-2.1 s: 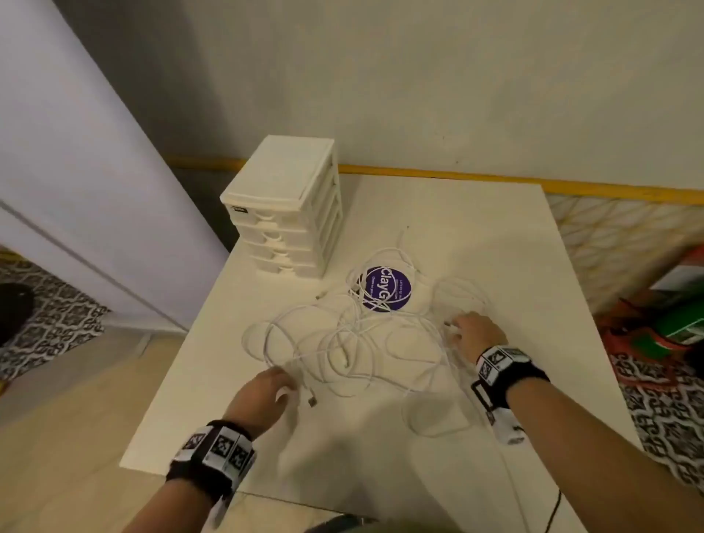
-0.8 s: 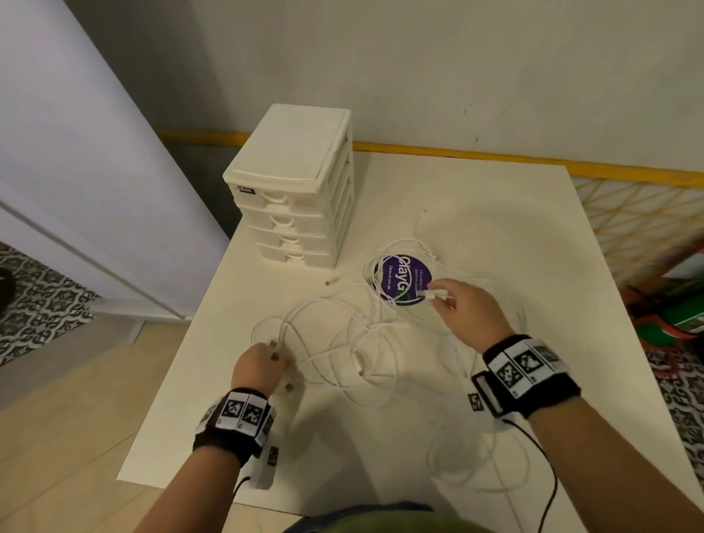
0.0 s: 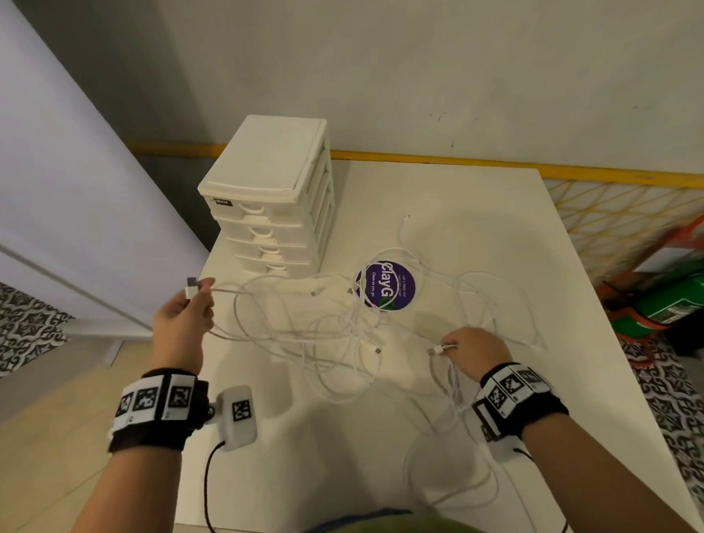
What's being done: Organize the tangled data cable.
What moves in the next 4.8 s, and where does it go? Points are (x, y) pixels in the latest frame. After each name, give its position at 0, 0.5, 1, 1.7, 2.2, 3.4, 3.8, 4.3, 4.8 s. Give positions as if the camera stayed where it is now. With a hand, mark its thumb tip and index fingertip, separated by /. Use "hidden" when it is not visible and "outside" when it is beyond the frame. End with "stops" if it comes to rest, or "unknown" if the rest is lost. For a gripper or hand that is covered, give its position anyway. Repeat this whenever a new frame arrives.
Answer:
tangled white data cables: (363, 335) (366, 337) (374, 341) (387, 347) (385, 350) (383, 311) (372, 312) stops
left hand: (209, 288)/(215, 282) (287, 298)/(276, 315) (288, 284)/(285, 299) (325, 281)/(309, 303) (321, 285)/(310, 306) (388, 254)/(388, 267) (358, 232)/(373, 232) (371, 250)/(377, 251) (363, 230)/(372, 247)
right hand: (441, 348)/(440, 353) (415, 266)/(438, 284) (397, 262)/(397, 264) (422, 287)/(423, 284) (412, 302)/(414, 293) (393, 233)/(376, 233) (373, 241)/(373, 250) (360, 271)/(345, 259) (338, 309)/(333, 288)

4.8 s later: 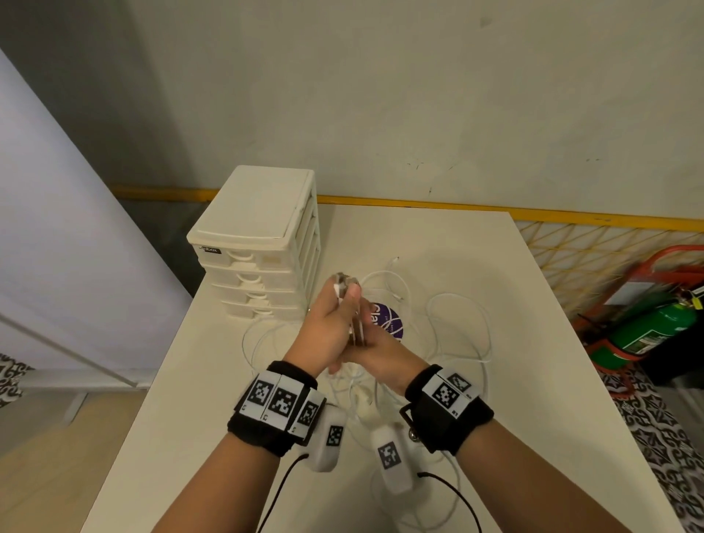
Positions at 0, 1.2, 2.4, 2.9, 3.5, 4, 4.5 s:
tangled white data cables: (363, 363) (388, 360) (365, 336) (355, 366) (358, 325) (365, 353) (400, 348)
left hand: (354, 279)/(362, 294) (358, 291)/(341, 320) (243, 267)/(244, 296) (304, 259)/(289, 295) (198, 264)/(210, 292) (347, 257)/(330, 294) (352, 311)/(333, 347)
right hand: (330, 358)/(324, 337) (373, 336)/(369, 312) (474, 323)/(472, 313) (359, 343)/(355, 343) (487, 312)/(488, 317) (354, 305)/(358, 258) (407, 281)/(402, 273)

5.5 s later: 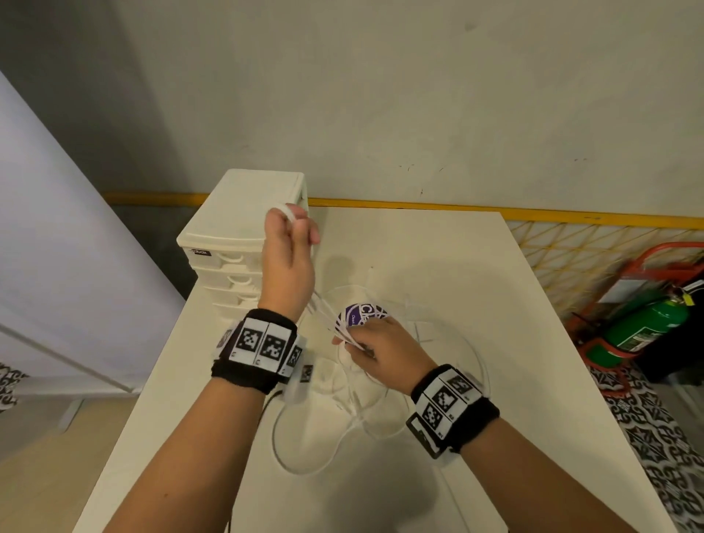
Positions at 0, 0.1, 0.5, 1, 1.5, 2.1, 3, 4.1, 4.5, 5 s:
tangled white data cables: (352, 368) (352, 365) (373, 353) (356, 325) (358, 345) (363, 354) (360, 337) (357, 323) (353, 334) (347, 341)
left hand: (296, 221)/(307, 223) (322, 242)/(328, 248) (365, 290)/(337, 299) (293, 273)/(271, 300) (336, 291)/(313, 312) (353, 319)/(333, 336) (292, 290)/(281, 310) (261, 283)/(257, 306) (267, 278)/(262, 299) (279, 269)/(267, 296)
right hand: (345, 342)/(334, 344) (353, 336)/(343, 341) (375, 314)/(387, 287) (439, 286)/(433, 280) (367, 329)/(368, 308) (376, 308)/(376, 322) (419, 287)/(412, 296) (448, 313)/(453, 298) (427, 335)/(436, 299) (344, 385)/(348, 360)

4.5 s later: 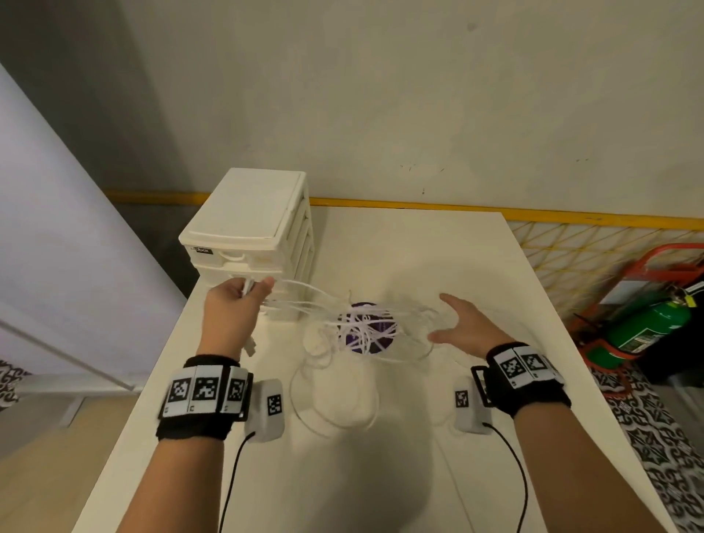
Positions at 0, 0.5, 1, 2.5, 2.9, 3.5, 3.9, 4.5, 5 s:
tangled white data cables: (354, 333) (348, 340) (370, 328) (372, 327) (372, 325) (367, 322) (355, 332) (353, 338) (358, 343)
left hand: (269, 277)/(263, 297) (281, 267)/(269, 294) (271, 280)/(269, 303) (329, 302)/(316, 331) (312, 308)/(298, 333) (332, 271)/(345, 305) (276, 238)/(297, 242) (355, 294)/(346, 295) (363, 311)/(341, 317)
right hand: (428, 335)/(437, 298) (345, 383)/(349, 358) (426, 314)/(416, 289) (374, 315)/(364, 286) (387, 325)/(388, 323) (377, 320)/(376, 317) (350, 348)/(348, 327) (367, 344)/(349, 335) (384, 308)/(380, 297)

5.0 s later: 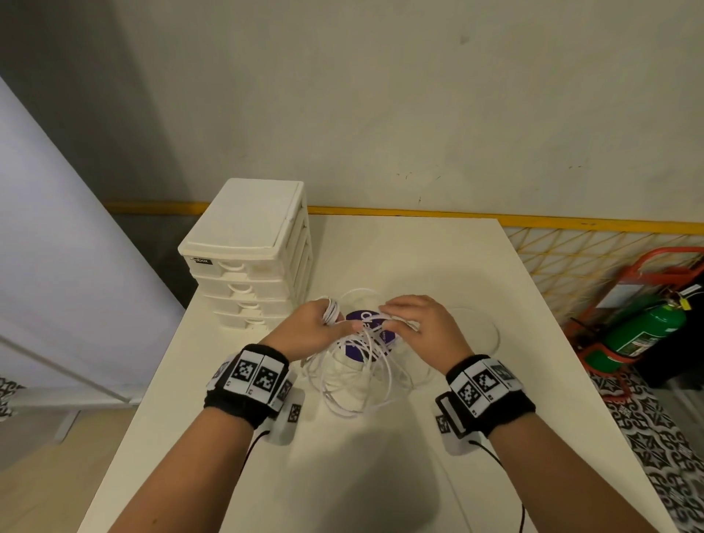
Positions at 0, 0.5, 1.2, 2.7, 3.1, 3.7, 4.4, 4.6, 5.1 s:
tangled white data cables: (359, 352) (366, 351) (364, 338) (353, 344) (358, 335) (363, 337) (369, 345) (367, 342) (352, 343)
left hand: (363, 320)/(341, 326) (359, 337)/(329, 347) (335, 347)/(323, 347) (328, 302)/(342, 333) (314, 311)/(324, 340) (259, 310)/(263, 336) (359, 349)/(343, 363) (361, 367)/(349, 376) (258, 337)/(253, 354)
right hand: (384, 317)/(380, 306) (388, 322)/(387, 319) (416, 330)/(397, 312) (334, 351)/(336, 345) (375, 344)/(360, 317) (448, 324)/(434, 321) (395, 322)/(382, 301) (395, 309)/(379, 289) (483, 332)/(476, 312)

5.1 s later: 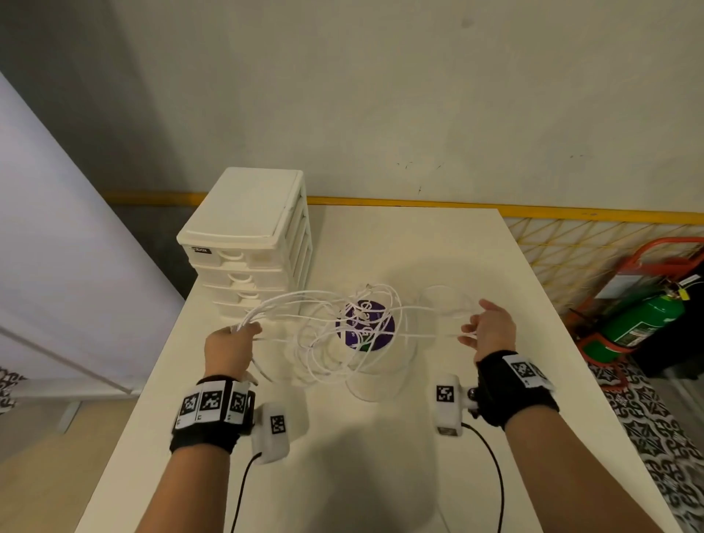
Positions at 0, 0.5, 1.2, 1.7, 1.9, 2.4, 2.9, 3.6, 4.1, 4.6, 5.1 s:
left hand: (259, 327)/(254, 343) (330, 303)/(338, 321) (353, 315)/(337, 337) (355, 331)/(343, 343) (354, 339)/(350, 342) (340, 343)/(327, 343) (318, 299)/(311, 330) (335, 300)/(333, 321) (271, 297)/(262, 319) (333, 300)/(314, 322) (319, 308)/(303, 323)
right hand: (482, 320)/(475, 301) (345, 339)/(344, 329) (359, 325)/(359, 326) (377, 306)/(374, 300) (372, 311)/(374, 298) (376, 326)/(380, 330) (413, 316)/(416, 315) (348, 331)/(352, 323) (501, 288)/(494, 286) (354, 317)/(361, 293) (389, 305)/(388, 295)

